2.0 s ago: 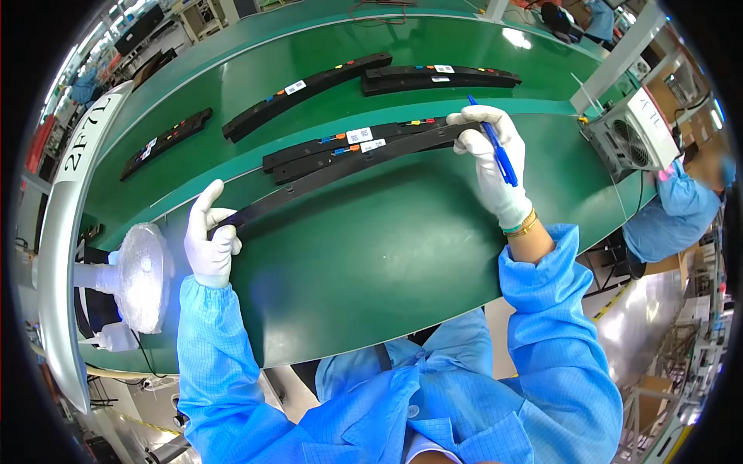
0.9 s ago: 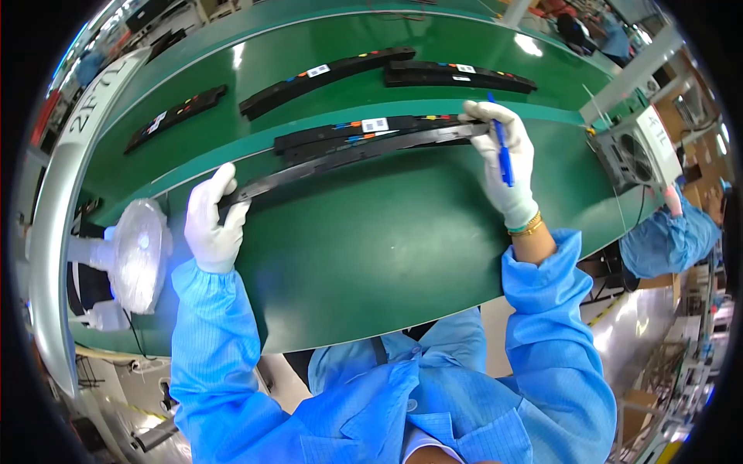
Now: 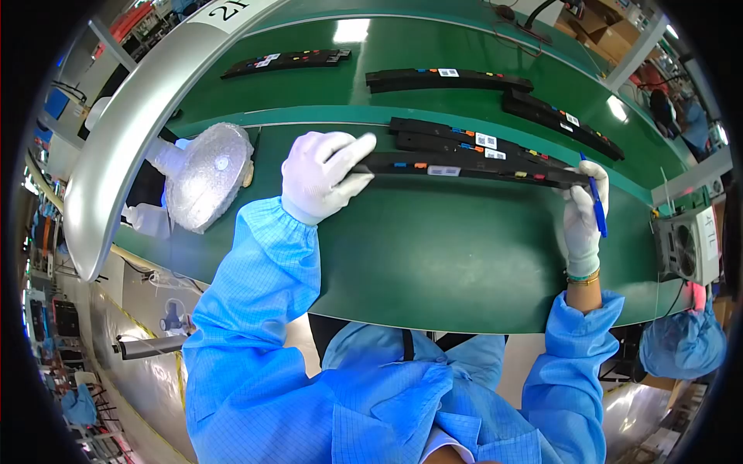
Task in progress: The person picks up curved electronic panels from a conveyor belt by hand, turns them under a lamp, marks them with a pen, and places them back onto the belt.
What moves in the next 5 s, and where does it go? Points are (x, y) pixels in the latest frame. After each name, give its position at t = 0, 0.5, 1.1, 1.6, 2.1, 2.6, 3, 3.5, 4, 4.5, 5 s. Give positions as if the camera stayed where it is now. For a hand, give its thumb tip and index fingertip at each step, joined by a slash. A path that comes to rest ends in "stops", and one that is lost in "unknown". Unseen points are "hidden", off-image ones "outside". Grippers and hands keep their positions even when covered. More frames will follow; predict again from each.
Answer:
blue pen: (594, 197) (593, 202) (591, 200) (595, 216) (591, 188) (571, 184) (589, 198) (584, 193) (563, 181) (559, 182) (576, 178)
curved black panel: (470, 169) (301, 91) (124, 247) (368, 104) (516, 161) (517, 161) (516, 106) (465, 63) (472, 63) stops
curved black panel: (497, 155) (497, 155) (497, 155) (497, 155) (497, 155) (497, 155) (497, 155) (497, 155) (497, 155) (466, 152) (476, 142)
left hand: (359, 175)/(369, 141) (235, 171)/(208, 144) (144, 229)/(123, 219) (274, 166)/(257, 134) (452, 159)/(459, 132) (454, 160)/(461, 133) (444, 112)/(446, 87) (396, 59)/(405, 53) (399, 159)/(402, 123) (374, 150)/(378, 121) (383, 148)/(369, 114)
right hand: (578, 189)/(582, 164) (583, 177)/(583, 158) (581, 175)/(582, 157) (585, 173)/(581, 151) (568, 168)/(559, 165) (543, 168)/(537, 167) (575, 167)/(581, 151) (584, 166)/(575, 148) (555, 173)/(572, 153) (541, 179)/(556, 149) (557, 170)/(580, 145)

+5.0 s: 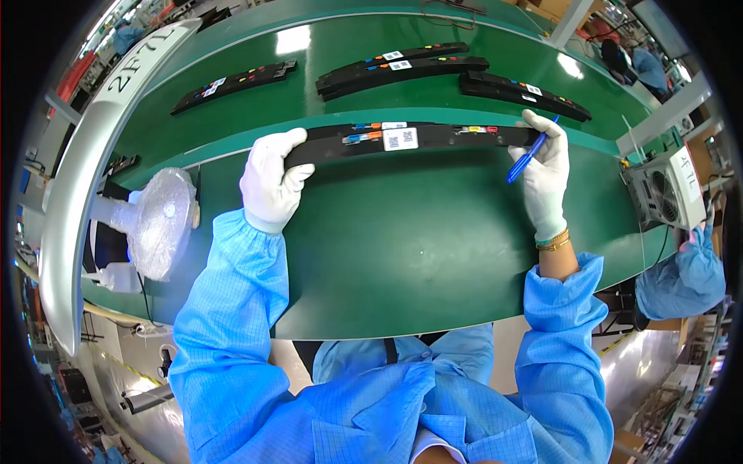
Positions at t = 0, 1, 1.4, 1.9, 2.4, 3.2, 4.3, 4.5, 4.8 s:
blue pen: (531, 152) (548, 161) (547, 157) (544, 162) (540, 161) (555, 162) (543, 180) (553, 192) (514, 167)
curved black panel: (412, 138) (402, 139) (406, 145) (410, 138) (416, 138) (299, 109) (311, 151) (421, 173) (443, 169)
left hand: (316, 166)/(297, 134) (286, 163)/(284, 124) (298, 169)/(287, 130) (291, 166)/(283, 125) (286, 171)/(296, 132) (236, 188)/(210, 161) (239, 220)/(217, 191) (348, 202)/(345, 168) (365, 192)/(368, 161)
right hand: (509, 148)/(529, 116) (527, 138)/(531, 119) (531, 141)/(535, 115) (524, 145)/(538, 116) (519, 153)/(536, 117) (537, 140)/(537, 119) (526, 145)/(529, 120) (525, 152)/(517, 130) (478, 160)/(467, 163)

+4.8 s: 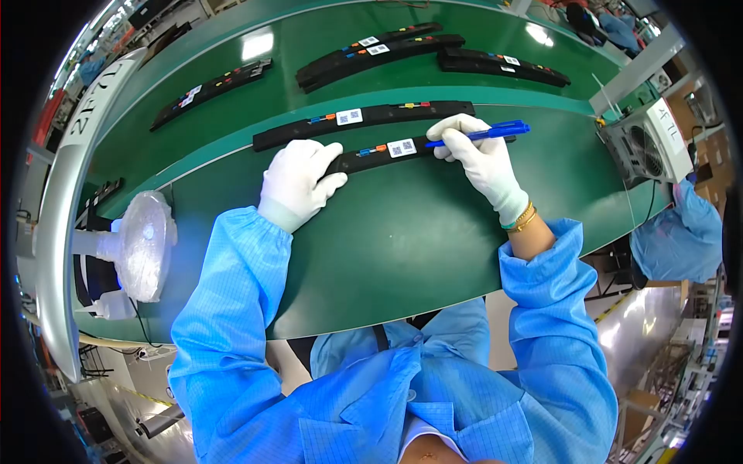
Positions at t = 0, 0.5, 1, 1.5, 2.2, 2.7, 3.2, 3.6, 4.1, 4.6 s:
blue pen: (482, 135) (472, 139) (471, 140) (501, 131) (480, 122) (508, 122) (521, 132) (520, 127) (511, 125) (509, 133)
curved black panel: (412, 146) (406, 145) (405, 144) (361, 156) stops
left hand: (337, 180)/(336, 149) (335, 179)/(336, 148) (336, 180)/(335, 148) (267, 146)/(258, 118) (280, 155)/(261, 128) (259, 141)/(243, 118) (241, 139)/(236, 114) (250, 141)/(237, 117) (253, 159)/(246, 147) (251, 156)/(243, 158)
right hand: (444, 132)/(433, 137) (432, 139)/(422, 142) (430, 141)/(422, 144) (476, 106)/(478, 86) (468, 119)/(475, 90) (486, 104)/(503, 79) (492, 101)/(503, 85) (496, 99)/(499, 81) (487, 109)/(495, 81) (490, 119)/(500, 106)

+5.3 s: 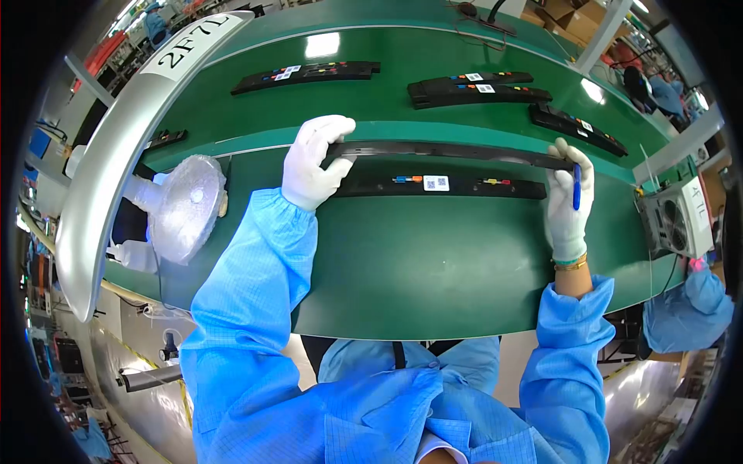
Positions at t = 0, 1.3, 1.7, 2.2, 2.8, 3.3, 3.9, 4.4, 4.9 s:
blue pen: (576, 186) (540, 195) (540, 199) (495, 195) (481, 204) (521, 196) (506, 200) (506, 211) (553, 170)
curved black panel: (450, 150) (476, 186) (476, 186) (468, 175) (417, 188) stops
curved black panel: (302, 77) (302, 77) (302, 77) (302, 77) (302, 77) (325, 73) (339, 78) (432, 132) (460, 140)
curved black panel: (304, 68) (304, 68) (304, 68) (304, 68) (304, 68) (327, 65) (341, 71) (427, 110) (441, 121)
left hand: (346, 155)/(349, 131) (388, 198)/(417, 168) (387, 197)/(420, 168) (391, 182)/(418, 172) (329, 101)/(340, 94) (303, 86)/(316, 62) (329, 82)/(341, 67) (422, 140)/(441, 111) (453, 144)/(461, 109)
right hand: (563, 168)/(569, 149) (507, 181)/(495, 186) (505, 181)/(495, 181) (479, 208)/(481, 174) (460, 209)/(468, 183) (506, 185)/(515, 175) (492, 205)/(504, 186) (495, 208)/(506, 199) (540, 154)/(556, 142)

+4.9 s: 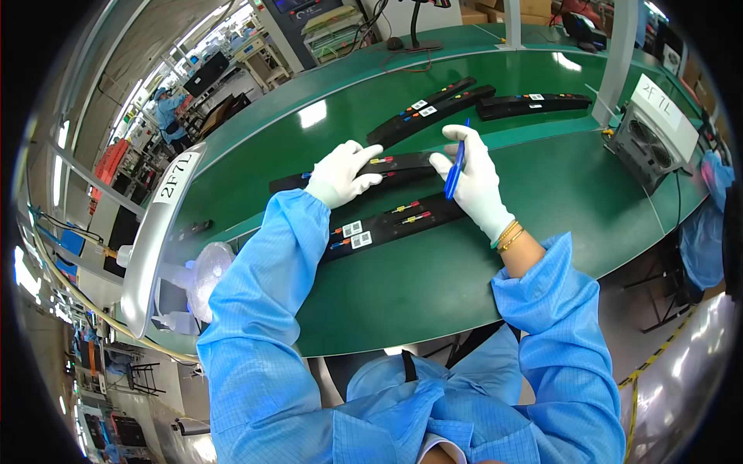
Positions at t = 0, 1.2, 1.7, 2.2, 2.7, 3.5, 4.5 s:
blue pen: (457, 162) (473, 166) (490, 168) (476, 169) (474, 169) (476, 172) (423, 200)
curved black panel: (362, 179) (352, 196) (352, 191) (358, 188) (353, 191) (362, 187) (385, 217)
curved black panel: (365, 166) (344, 190) stops
left hand: (377, 180)/(376, 149) (304, 230)/(284, 205) (293, 221)/(285, 201) (293, 221)/(285, 201) (296, 226)/(279, 204) (287, 232)/(278, 198) (330, 250)/(329, 229)
right hand: (436, 156)/(449, 137) (448, 150)/(445, 142) (460, 141)/(446, 139) (449, 153)/(447, 131) (447, 156)/(450, 136) (454, 163)/(453, 150) (394, 197)/(390, 197)

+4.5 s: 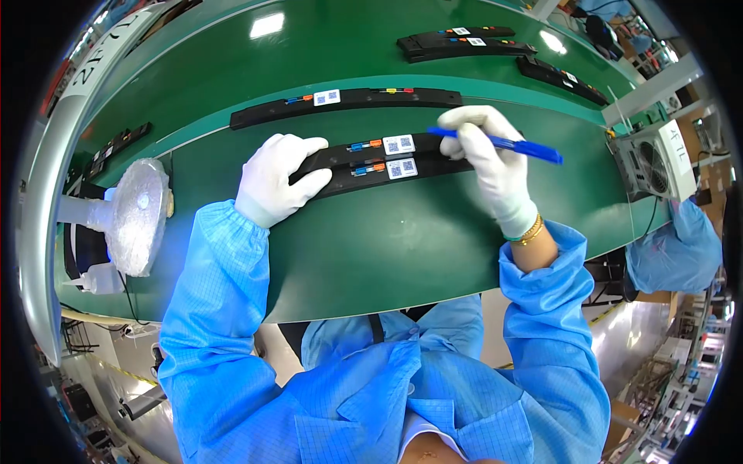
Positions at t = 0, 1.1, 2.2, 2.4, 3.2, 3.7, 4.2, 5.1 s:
blue pen: (499, 143) (520, 142) (526, 138) (527, 137) (515, 118) (524, 123) (528, 128) (527, 117)
curved black panel: (411, 168) (411, 168) (298, 61) (305, 57) (288, 63) stops
curved black panel: (409, 144) (408, 150) (296, 47) (303, 44) (284, 50) stops
curved black panel: (341, 97) (341, 97) (341, 97) (341, 97) (370, 111) (371, 113) (363, 113) (367, 108)
left hand: (319, 174)/(320, 145) (348, 190)/(357, 122) (272, 76)/(280, 48) (281, 64)/(287, 30) (288, 150)/(266, 118) (284, 153)/(261, 118) (277, 149)/(258, 117) (262, 151)/(250, 111)
right hand: (460, 125)/(447, 123) (496, 113)/(490, 90) (512, 110)/(504, 85) (512, 110)/(504, 85) (495, 101)/(503, 79) (499, 96)/(500, 80) (500, 97)/(501, 80) (507, 98)/(502, 75)

